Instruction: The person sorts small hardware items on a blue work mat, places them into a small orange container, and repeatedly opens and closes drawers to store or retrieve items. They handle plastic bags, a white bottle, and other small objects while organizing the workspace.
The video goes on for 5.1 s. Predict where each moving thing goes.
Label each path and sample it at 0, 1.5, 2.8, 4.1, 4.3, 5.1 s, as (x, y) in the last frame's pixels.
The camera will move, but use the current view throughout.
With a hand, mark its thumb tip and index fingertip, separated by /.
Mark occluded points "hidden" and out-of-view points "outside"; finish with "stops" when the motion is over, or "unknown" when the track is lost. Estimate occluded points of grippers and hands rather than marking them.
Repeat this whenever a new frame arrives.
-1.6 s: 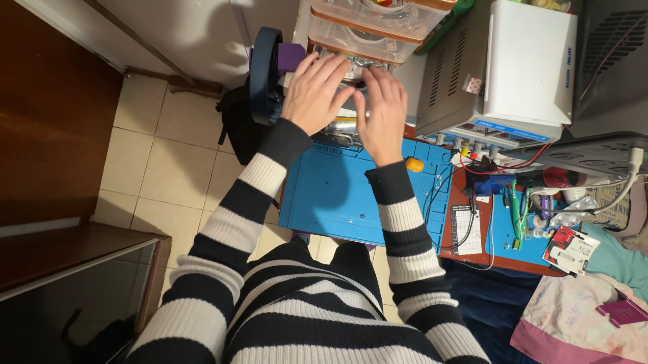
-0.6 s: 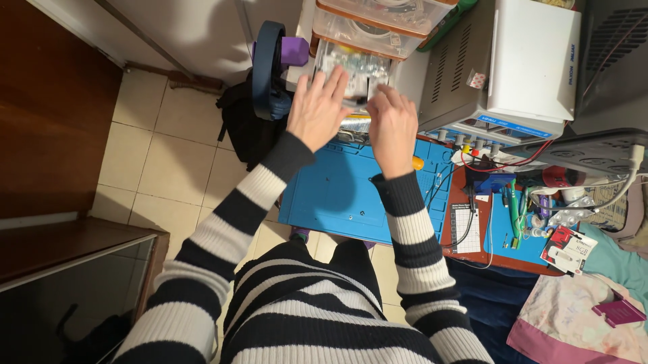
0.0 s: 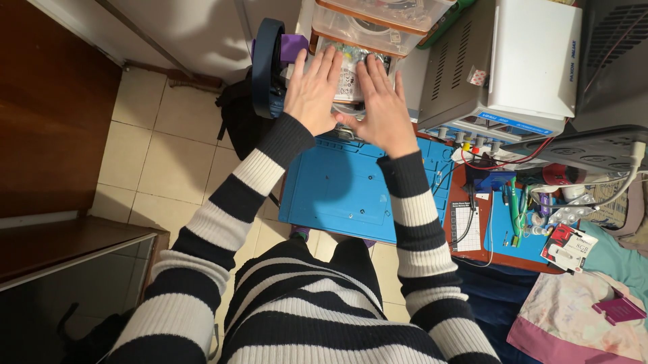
clear plastic drawer with bagged parts: (349, 86) (351, 55) stops
yellow glue tube: (350, 117) (350, 117) (350, 117) (348, 161) (371, 193) (413, 99)
left hand: (337, 111)/(336, 51) (326, 123)/(312, 97) (308, 205)/(304, 197) (319, 195)/(312, 177) (364, 203)/(372, 178) (338, 90)/(316, 56)
right hand: (328, 117)/(360, 63) (365, 147)/(379, 133) (357, 190)/(355, 190) (334, 176)/(346, 169) (340, 200)/(353, 183) (393, 130)/(414, 129)

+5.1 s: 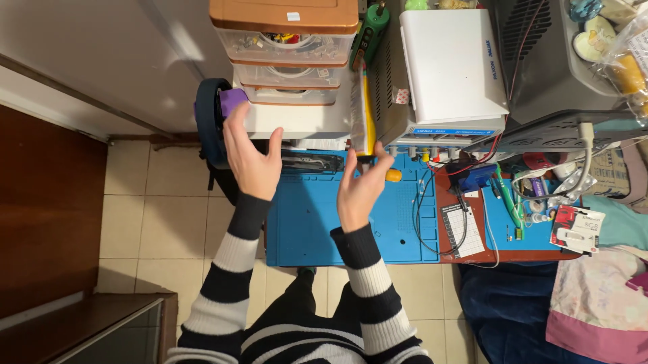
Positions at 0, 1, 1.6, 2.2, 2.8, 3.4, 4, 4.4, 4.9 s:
yellow glue tube: (363, 116) (349, 70) (346, 82) stops
large white tube: (319, 145) (319, 145) (319, 145) (314, 142) (319, 182) (345, 172) (357, 60) (351, 56) (353, 64)
left hand: (284, 126)/(250, 102) (280, 91)/(233, 66) (264, 116)/(221, 89) (285, 222)/(276, 208) (298, 203)/(301, 196) (334, 146)/(342, 143) (341, 97)/(344, 84) (318, 123)/(325, 115) (283, 136)/(299, 137)
right hand: (351, 151)/(373, 145) (348, 85)/(358, 73) (336, 173)/(345, 159) (318, 146)/(316, 145) (313, 186)/(323, 178) (343, 224)/(359, 201) (351, 106)/(370, 82) (345, 76)/(356, 46) (338, 115)/(348, 81)

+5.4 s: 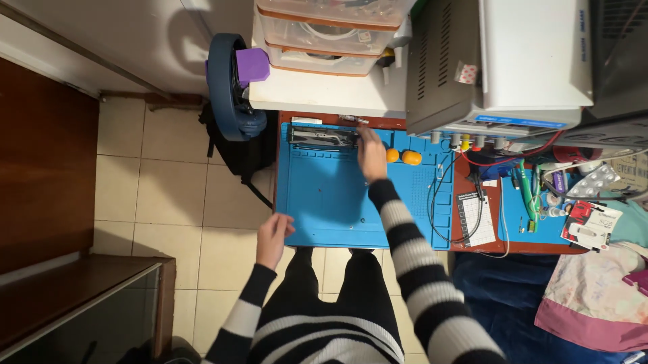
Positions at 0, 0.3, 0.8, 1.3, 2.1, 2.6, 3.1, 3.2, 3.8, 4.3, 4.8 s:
clear plastic drawer with cables: (332, 8) (332, 8) (332, 8) (335, 10) (331, 36) (328, 35) (328, 45) (328, 45) (345, 34) (317, 5) (317, 5)
small white glue tube: (351, 119) (345, 121) (355, 143) (333, 225) (404, 44) hidden hidden hidden hidden hidden hidden
left hand: (285, 216)/(293, 223) (279, 226)/(289, 232) (289, 187)/(292, 185) (320, 44)/(311, 13) (336, 73)/(326, 74) (333, 71)/(325, 72) (326, 74)/(296, 45) (326, 73)/(295, 41) (326, 43)/outside (343, 85)/(315, 39) (348, 230)/(350, 209)
right hand: (360, 139)/(357, 131) (350, 126)/(357, 124) (358, 148)/(361, 144) (338, 227)/(331, 226) (427, 37)/(428, 26) (390, 20)/(368, 20) (357, 58)/(357, 49) (355, 56)/(359, 55) (439, 96)/(437, 99) (335, 265)/(337, 264) (409, 188)/(416, 179)

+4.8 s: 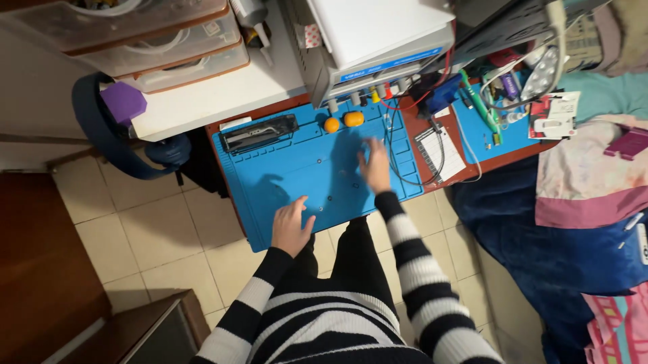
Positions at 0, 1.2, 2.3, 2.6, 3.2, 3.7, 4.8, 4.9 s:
small light blue scrap: hidden (324, 154) (324, 154) (324, 154) (324, 154) (324, 154) (304, 186) (303, 186)
left hand: (312, 218)/(305, 198) (299, 202)/(293, 191) (295, 185)/(293, 182) (294, 183)/(294, 181) (295, 162)/(305, 164) (282, 157)/(302, 158) (272, 161)/(319, 154) (271, 162)/(317, 154)
right hand: (358, 155)/(360, 144) (336, 162)/(336, 151) (319, 153)/(315, 146) (322, 143)/(319, 146) (332, 146)/(324, 142) (332, 155)/(330, 146) (346, 180)/(347, 174) (342, 190)/(343, 180)

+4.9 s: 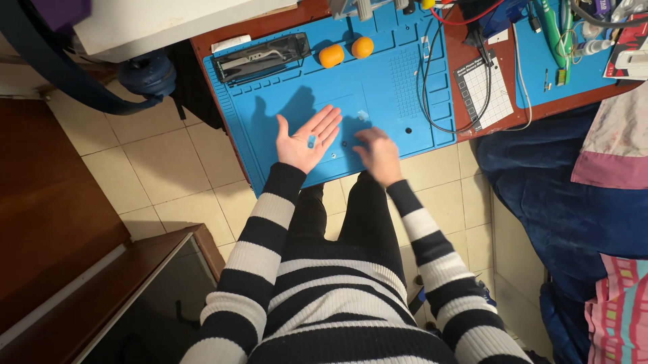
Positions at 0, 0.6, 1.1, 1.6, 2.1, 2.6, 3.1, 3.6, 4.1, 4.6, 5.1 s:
small light blue scrap: (311, 142) (314, 143) (326, 144) (327, 144) (328, 145) (338, 150) (329, 155) hidden hidden hidden hidden
small dark metal nut: (344, 144) (343, 145) (332, 141) (356, 137) (386, 131) hidden hidden hidden hidden hidden hidden
left hand: (273, 112)/(329, 105) (276, 112)/(333, 106) (288, 108)/(350, 103) (287, 111)/(344, 113) (291, 113)/(345, 114) (310, 112)/(367, 118) (305, 122)/(355, 125) (313, 129)/(324, 155) (305, 136)/(313, 163) stops
right hand: (355, 149)/(357, 137) (339, 146)/(346, 141) (334, 144)/(337, 133) (344, 143)/(336, 143) (407, 113)/(366, 90) (380, 141)/(366, 141) (394, 187)/(391, 185) (415, 134)/(401, 133) (480, 60)/(484, 54) (473, 56)/(484, 48) (433, 70)/(455, 51)

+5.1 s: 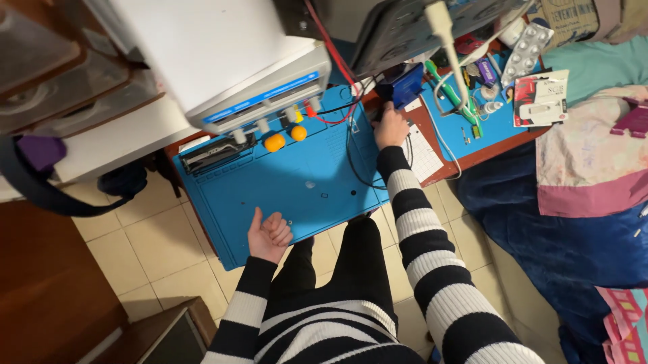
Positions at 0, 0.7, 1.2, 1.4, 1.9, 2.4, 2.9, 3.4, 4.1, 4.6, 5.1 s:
small light blue scrap: hidden hidden hidden hidden hidden hidden (255, 243) (233, 255) (232, 246) (240, 237) (278, 226)
flat gray scrap: hidden (321, 160) (307, 160) stops
left hand: (254, 207)/(269, 229) (247, 211)/(263, 232) (231, 221)/(250, 240) (225, 223)/(244, 243) (223, 223)/(245, 238) (244, 212)/(273, 207) (239, 225)/(258, 220) (216, 237)/(235, 231) (212, 228)/(234, 221) (217, 220)/(243, 212) (267, 206)/(288, 202)
right hand: (373, 126)/(387, 109) (323, 154)/(331, 151) (338, 106)/(344, 103) (339, 104)/(344, 101) (334, 111)/(336, 113) (264, 238)/(266, 239) (245, 233)/(241, 238) (246, 195)/(242, 192) (239, 188)/(233, 188) (242, 210)/(234, 206) (316, 203)/(310, 196)

